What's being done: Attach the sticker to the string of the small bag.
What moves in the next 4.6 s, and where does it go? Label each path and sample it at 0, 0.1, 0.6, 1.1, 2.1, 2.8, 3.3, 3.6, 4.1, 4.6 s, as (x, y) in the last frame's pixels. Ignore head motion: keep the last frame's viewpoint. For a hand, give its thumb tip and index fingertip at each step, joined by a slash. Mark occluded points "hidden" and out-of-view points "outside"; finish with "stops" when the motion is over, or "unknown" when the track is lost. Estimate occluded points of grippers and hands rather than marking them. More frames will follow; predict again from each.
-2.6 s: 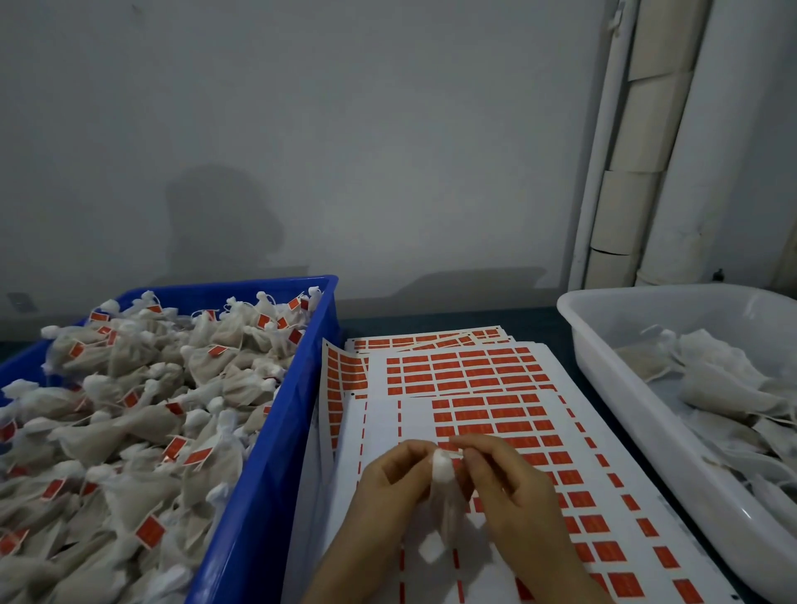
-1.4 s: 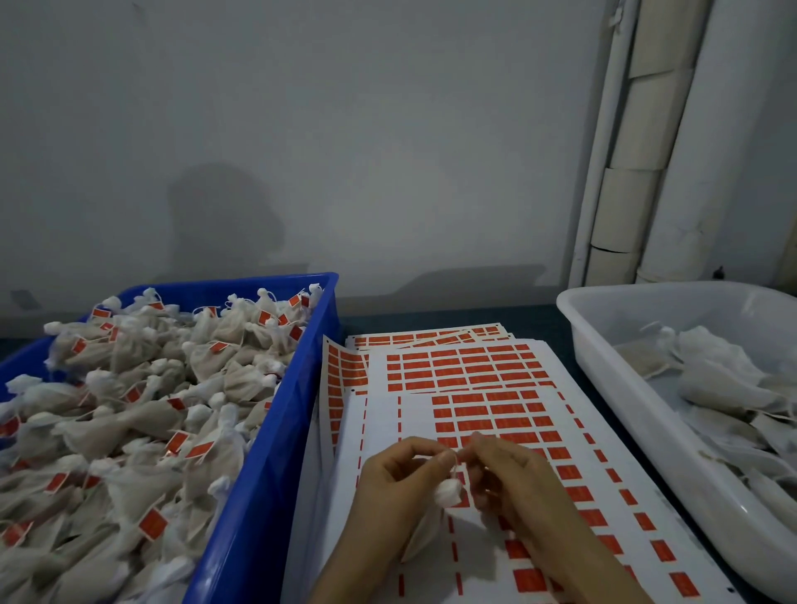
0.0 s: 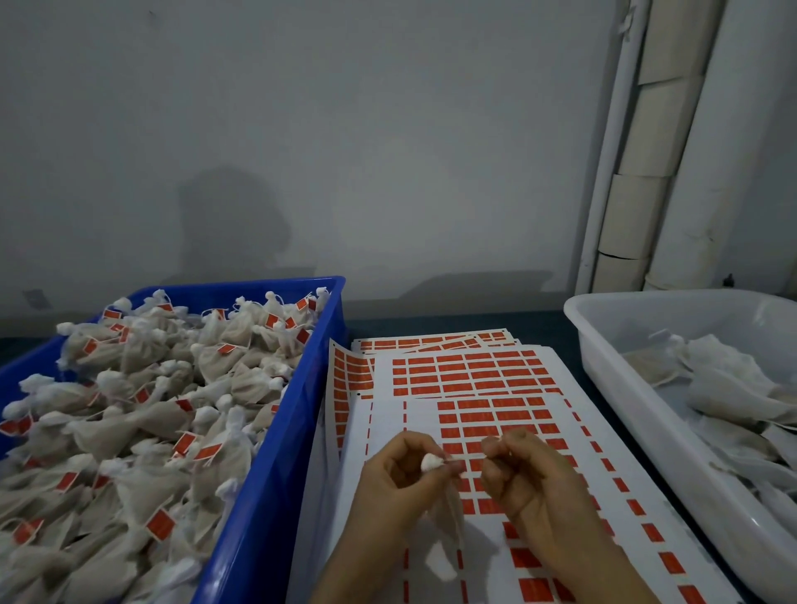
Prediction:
small white drawstring bag: (445, 508) (445, 513) (474, 567) (432, 566) (389, 541) (426, 570) stops
red sticker label: (468, 506) (468, 506) hidden hidden hidden (478, 500) (479, 434) (489, 469) (458, 468) (455, 470)
sheet of red stickers: (479, 504) (479, 504) (479, 504) (479, 504) (453, 499) (471, 508) stops
left hand: (450, 460)/(448, 454) (455, 465)/(457, 456) (463, 466)/(477, 483) (441, 452)/(446, 473) (398, 428)/(414, 430) (452, 460)/(457, 463) (447, 454)/(464, 448) (448, 450)/(463, 452) (450, 456)/(466, 454) (456, 460)/(471, 463)
right hand: (496, 433)/(487, 438) (501, 429)/(493, 432) (491, 435)/(477, 443) (448, 487)/(449, 466) (437, 506)/(439, 476) (471, 477)/(473, 478) (486, 459)/(484, 447) (492, 465)/(485, 452) (472, 474)/(475, 433) (460, 472)/(469, 436)

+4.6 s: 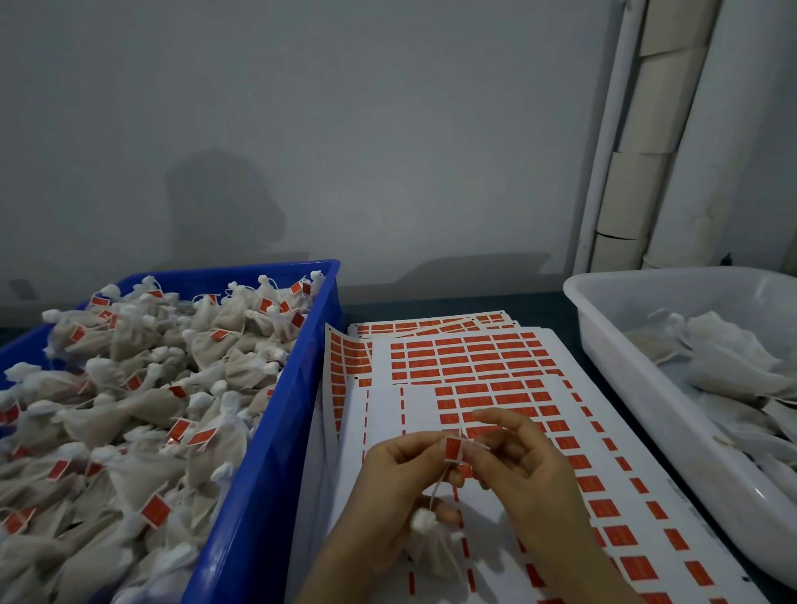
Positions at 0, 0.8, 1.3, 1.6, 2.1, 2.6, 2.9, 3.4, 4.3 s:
small white drawstring bag: (431, 545) (432, 545) (431, 546) (432, 546) (435, 536) (432, 530) stops
red sticker label: (457, 450) (457, 438) (456, 443) (454, 437) (468, 435) (465, 433) (462, 435) (461, 437) (451, 440)
left hand: (457, 441)/(472, 443) (461, 440)/(469, 439) (462, 444)/(463, 440) (464, 443)/(455, 425) (466, 456)/(461, 424) (454, 432)/(461, 429) (452, 429)/(458, 421) (449, 428)/(457, 431) (439, 423)/(450, 435)
right hand: (462, 452)/(470, 417) (474, 442)/(470, 423) (472, 443)/(469, 427) (473, 448)/(469, 443) (479, 442)/(476, 439) (454, 451)/(468, 430) (457, 448)/(470, 431) (465, 444)/(488, 425) (466, 442)/(467, 425)

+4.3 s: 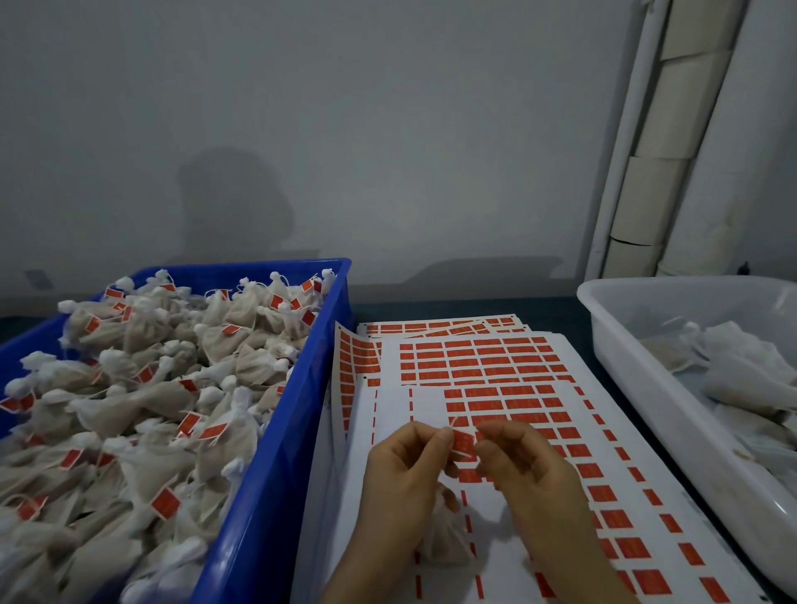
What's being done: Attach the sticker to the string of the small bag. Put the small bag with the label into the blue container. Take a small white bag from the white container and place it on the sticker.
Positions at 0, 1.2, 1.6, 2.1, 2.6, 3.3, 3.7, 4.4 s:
small white drawstring bag: (445, 533) (442, 532) (469, 480) (412, 402) (251, 356) hidden hidden hidden
red sticker label: (462, 443) (464, 435) (456, 426) (403, 405) hidden hidden hidden hidden
left hand: (450, 426)/(461, 439) (449, 424)/(456, 427) (447, 418)/(464, 429) (405, 397)/(400, 386) (304, 326)/(319, 329) (479, 449)/(479, 442) unknown
right hand: (478, 447)/(478, 429) (425, 489)/(445, 448) (479, 444)/(480, 443) (523, 426)/(507, 426) (509, 430)/(497, 430) (506, 440)/(492, 427) unknown

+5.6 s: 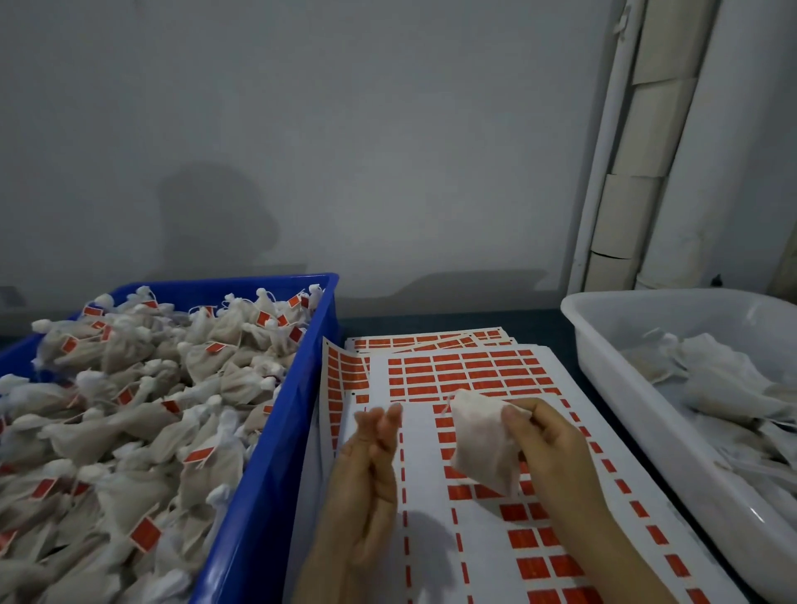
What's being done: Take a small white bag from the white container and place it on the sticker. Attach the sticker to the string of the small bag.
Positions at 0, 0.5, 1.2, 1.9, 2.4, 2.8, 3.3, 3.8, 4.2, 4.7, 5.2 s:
small white drawstring bag: (483, 441) (483, 453) (492, 522) (444, 466) (434, 462) (430, 464) (438, 478) (433, 462) (428, 479) (444, 465) (446, 487)
left hand: (373, 413)/(395, 401) (426, 436)/(418, 391) (481, 467)/(479, 438) (359, 430)/(349, 397) (475, 451)/(436, 401) (458, 438)/(443, 437) (476, 456)/(469, 451) (453, 441)/(432, 415) (445, 439)/(462, 455) (447, 443)/(454, 449) (450, 456)/(442, 445)
right hand: (504, 407)/(500, 409) (503, 421)/(493, 420) (458, 447)/(440, 452) (464, 441)/(468, 447) (457, 445)/(454, 443) (499, 422)/(496, 416) (512, 421)/(509, 417) (516, 419)/(503, 419) (495, 448)/(480, 445) (443, 503)/(443, 513) (446, 468)/(450, 478)

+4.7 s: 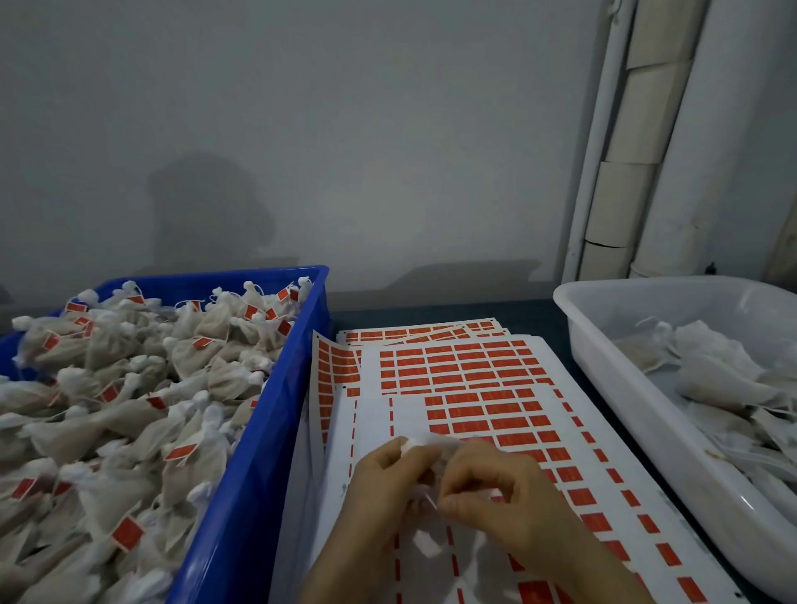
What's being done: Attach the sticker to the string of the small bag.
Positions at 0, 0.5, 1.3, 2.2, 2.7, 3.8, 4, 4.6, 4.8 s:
small white drawstring bag: (432, 457) (435, 480) (430, 458) (436, 462) (430, 480) (441, 492) (438, 495) (454, 521) (454, 521)
left hand: (436, 435)/(443, 441) (439, 448)/(431, 437) (417, 468)/(418, 473) (418, 467)/(429, 446) (434, 433)/(445, 438) (433, 446)/(444, 447) (420, 429)/(435, 432) (442, 439)/(449, 439) (445, 446)/(458, 444)
right hand: (430, 496)/(430, 506) (434, 461)/(438, 470) (434, 477)/(435, 463) (459, 467)/(457, 439) (457, 458)/(451, 438) (456, 439)/(451, 444) (458, 437)/(450, 435) (448, 452)/(430, 463) (445, 458)/(433, 465)

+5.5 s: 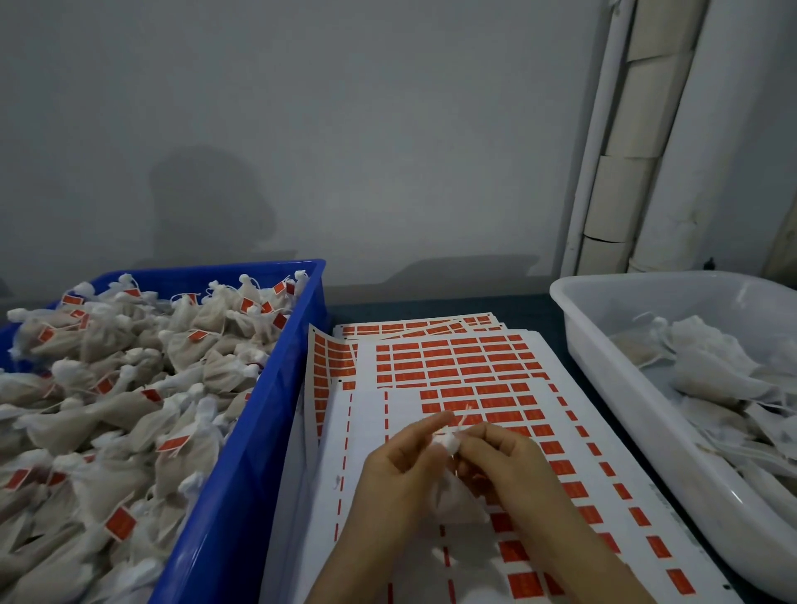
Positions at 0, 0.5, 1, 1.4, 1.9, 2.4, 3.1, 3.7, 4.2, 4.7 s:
small white drawstring bag: (452, 483) (436, 470) (433, 481) (446, 510) (479, 532) (439, 534) (387, 500) (429, 512) (437, 524) (434, 525)
sheet of red stickers: (476, 529) (476, 529) (476, 529) (476, 529) (476, 529) (476, 529) (460, 505) (467, 490) (470, 500) (467, 502)
left hand: (443, 425)/(455, 414) (451, 441)/(448, 442) (450, 454)/(442, 456) (449, 445)/(455, 461) (459, 447)/(457, 439) (437, 445)/(445, 456) (387, 417)/(396, 423) (423, 430)/(440, 442) (429, 435)/(444, 442) (430, 433)/(439, 436)
right hand: (447, 432)/(443, 442) (467, 422)/(452, 425) (477, 414)/(470, 426) (477, 409)/(466, 422) (448, 429)/(444, 439) (431, 465)/(442, 424) (428, 488)/(440, 445) (443, 471)/(435, 453) (441, 470)/(436, 455) (428, 476)/(434, 455)

